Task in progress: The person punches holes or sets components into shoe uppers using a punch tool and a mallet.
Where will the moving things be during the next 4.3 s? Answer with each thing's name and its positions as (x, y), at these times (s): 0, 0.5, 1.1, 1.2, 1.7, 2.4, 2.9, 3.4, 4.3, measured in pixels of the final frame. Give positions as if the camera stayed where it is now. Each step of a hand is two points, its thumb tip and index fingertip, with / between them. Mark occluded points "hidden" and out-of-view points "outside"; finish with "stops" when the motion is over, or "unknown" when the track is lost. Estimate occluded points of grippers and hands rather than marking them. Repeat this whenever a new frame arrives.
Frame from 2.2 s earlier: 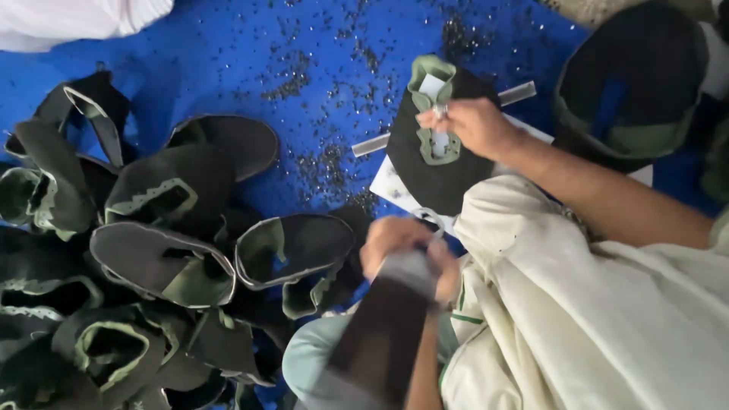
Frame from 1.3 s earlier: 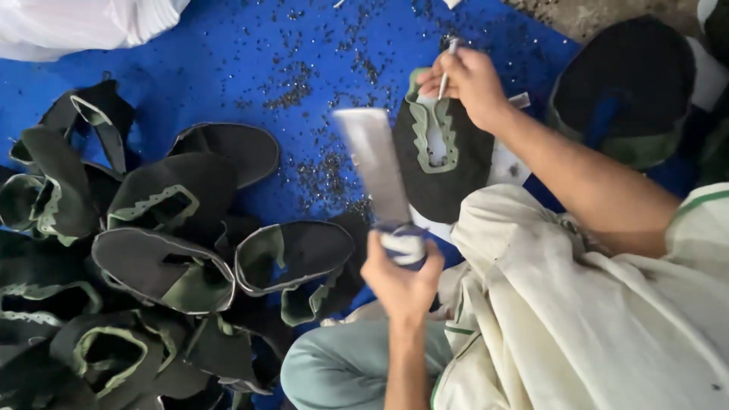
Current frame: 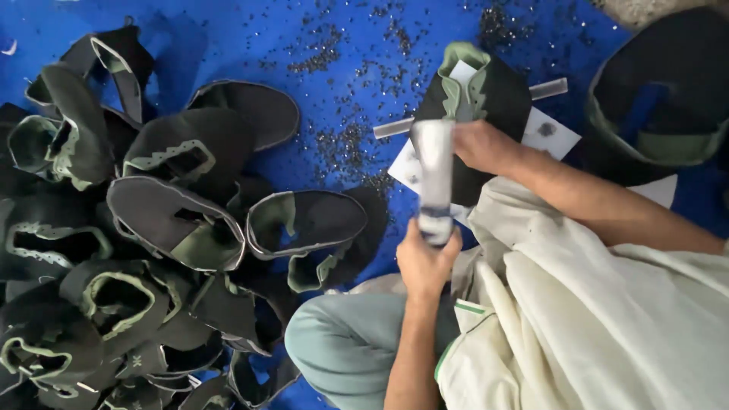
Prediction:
small metal hole punch: (452, 93) (446, 101) (446, 95) (443, 119) (446, 83) (447, 70) (538, 58) (526, 71) (533, 195)
flat metal bar mallet with cloth-wrapped handle: (434, 177) (364, 340) (378, 336) (420, 201) (411, 296) (369, 295) (431, 264) (441, 282) (441, 282)
black shoe upper with green trim: (473, 114) (473, 114) (473, 114) (473, 114) (473, 114) (473, 114) (473, 114) (487, 80) hidden
black shoe upper with green trim: (658, 97) (658, 97) (658, 97) (658, 97) (658, 97) (658, 97) (658, 97) (658, 97) (445, 178)
left hand: (456, 230)/(428, 222) (425, 294)/(360, 276) (427, 254)/(397, 251) (446, 212)/(426, 210) (447, 240)/(394, 234) (408, 198)/(380, 196) (449, 306)/(407, 291) (435, 93)/(411, 82) (409, 192)/(412, 191)
right hand: (445, 140)/(435, 134) (440, 111)/(434, 114) (445, 103)/(439, 106) (443, 118)/(435, 112) (440, 92)/(437, 89) (441, 83)/(437, 78) (544, 42)/(529, 52) (516, 85)/(504, 78) (515, 219)/(506, 204)

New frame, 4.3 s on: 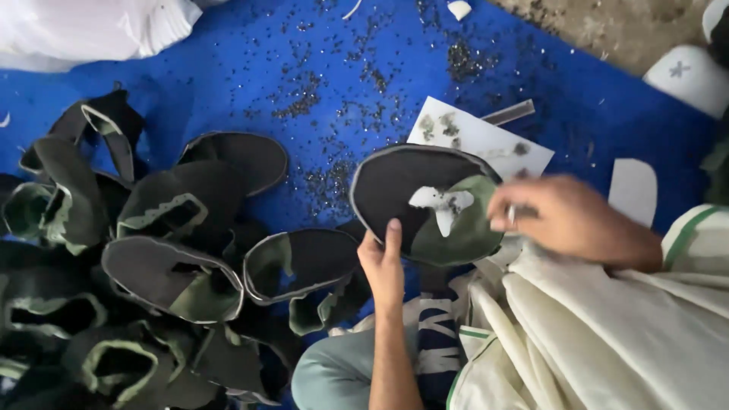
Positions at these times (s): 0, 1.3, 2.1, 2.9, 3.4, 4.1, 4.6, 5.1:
small metal hole punch: (511, 214) (501, 162) (542, 125) (447, 139) (448, 157) (460, 108) (447, 146) (445, 114)
flat metal bar mallet with cloth-wrapped handle: (436, 325) (436, 325) (436, 325) (433, 276) (384, 284) (398, 204) (375, 355) (343, 372)
black shoe upper with green trim: (427, 205) (442, 161) (445, 158) stops
left hand: (394, 223)/(397, 222) (415, 214)/(408, 199) (418, 194)/(380, 175) (464, 314)/(416, 276) (420, 310)/(368, 273) (452, 259)/(428, 251) (460, 275)/(414, 256) (434, 265)/(403, 266)
right hand: (498, 239)/(487, 226) (505, 164)/(482, 153) (538, 129)/(532, 115) (446, 151)/(444, 153) (448, 163)/(432, 160) (461, 95)/(451, 109) (446, 151)/(433, 148) (440, 120)/(436, 126)

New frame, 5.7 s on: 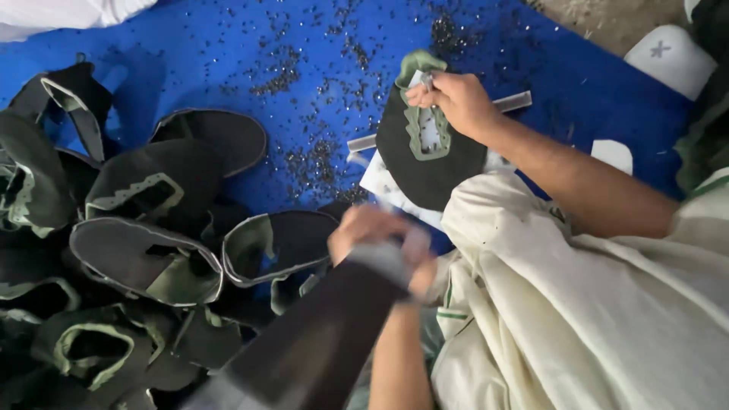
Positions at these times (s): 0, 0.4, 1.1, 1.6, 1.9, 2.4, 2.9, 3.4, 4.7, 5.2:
small metal hole punch: (428, 83) (438, 59) (414, 102) (410, 106) (408, 108) (412, 94) (412, 76) (412, 72) (630, 21) (547, 115)
flat metal bar mallet with cloth-wrapped handle: (325, 330) (355, 173) (340, 214) (400, 191) (254, 284) (325, 191) (356, 175) (373, 165) (427, 264) (427, 264)
black shoe upper with green trim: (431, 134) (431, 134) (431, 134) (431, 134) (431, 134) (431, 134) (431, 134) (431, 134) (423, 121) hidden
left hand: (425, 210)/(392, 211) (422, 229)/(392, 226) (412, 257)/(386, 260) (426, 237)/(405, 237) (411, 264)/(373, 261) (411, 246)/(378, 247) (414, 225)/(392, 228) (416, 214)/(392, 211) (401, 129)/(375, 122) (246, 260)/(261, 242)
right hand: (426, 92)/(419, 93) (433, 57)/(425, 68) (407, 108)/(399, 108) (412, 151)/(403, 143) (403, 112)/(396, 115) (407, 93)/(402, 97) (407, 73)/(399, 78) (404, 71)/(398, 73) (613, 27)/(600, 20) outside

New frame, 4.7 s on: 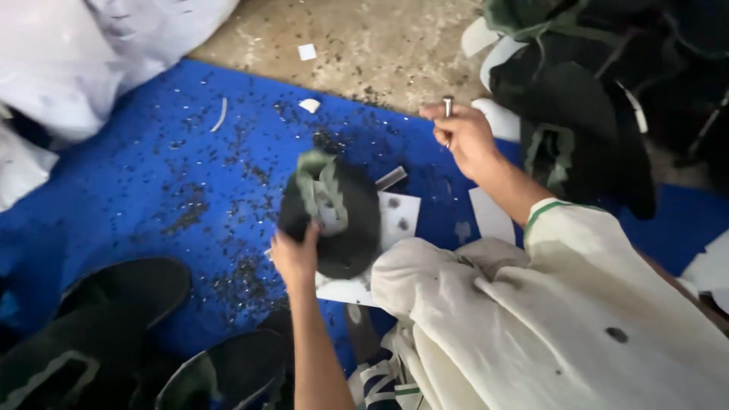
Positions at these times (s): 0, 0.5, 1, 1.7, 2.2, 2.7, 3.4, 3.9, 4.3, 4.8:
small metal hole punch: (448, 109) (420, 187) (389, 272) (370, 244) (359, 227) (331, 215) (340, 242) (336, 215) (336, 211) (328, 208)
flat metal bar mallet with cloth-wrapped handle: (367, 347) (367, 347) (367, 347) (367, 347) (367, 347) (362, 360) (307, 336) outside (313, 280) (316, 263)
black shoe upper with green trim: hidden hidden (377, 313) (340, 231) stops
left hand: (314, 228)/(290, 228) outside/(198, 390) (340, 317)/(334, 300) (318, 290)/(330, 261) (373, 316)/(360, 287) (403, 375)/(353, 342) (360, 341)/(336, 336) outside (363, 316)/(342, 317) (355, 305)/(334, 306)
right hand: (439, 116)/(429, 112) (486, 32)/(471, 42) (395, 292)/(391, 296) (382, 237)/(348, 229) (361, 235)/(352, 231) (335, 227)/(333, 229) (345, 243)/(333, 241) (332, 218)/(329, 223) (335, 220)/(329, 221) (331, 217)/(321, 216)

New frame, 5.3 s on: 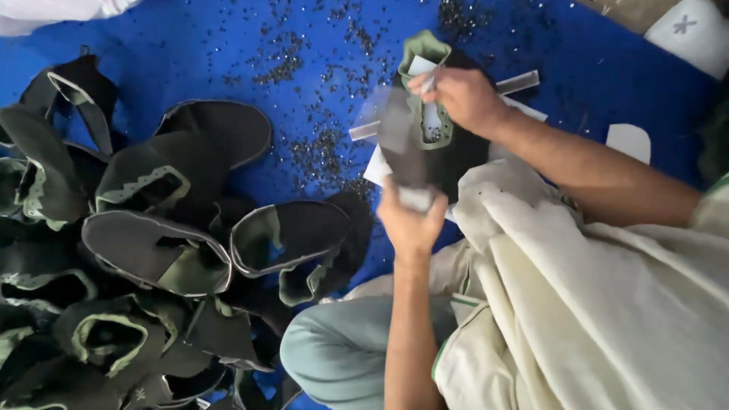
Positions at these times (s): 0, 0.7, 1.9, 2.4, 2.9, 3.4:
small metal hole punch: (429, 83) (438, 53) (407, 127) (406, 114) (408, 93) (408, 74)
flat metal bar mallet with cloth-wrapped handle: (404, 154) (404, 141) (364, 301) (360, 312) (338, 348) (326, 356)
left hand: (437, 194)/(408, 188) (435, 191)/(413, 188) (420, 246)/(396, 236) (409, 236)/(381, 235) (410, 234)/(383, 234) (399, 242)/(373, 245)
right hand: (429, 87)/(419, 86) (430, 56)/(423, 55) (407, 134)/(401, 132) (408, 120)/(400, 122) (404, 103)/(398, 102) (402, 80)/(399, 83)

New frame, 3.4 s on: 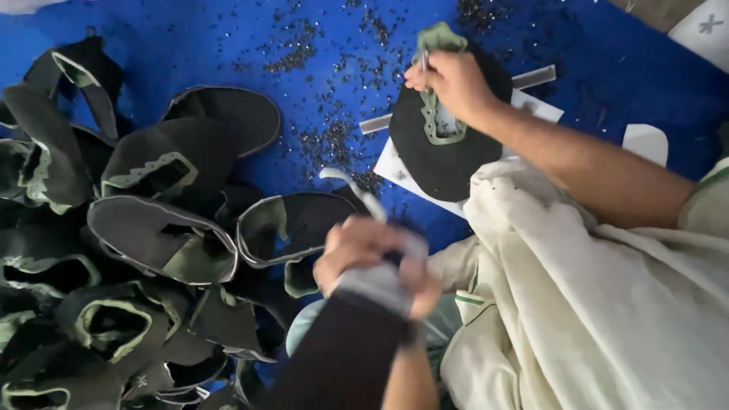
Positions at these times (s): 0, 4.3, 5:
flat metal bar mallet with cloth-wrapped handle: (342, 347) hidden (409, 224)
right hand: (419, 71)/(415, 74) outside outside

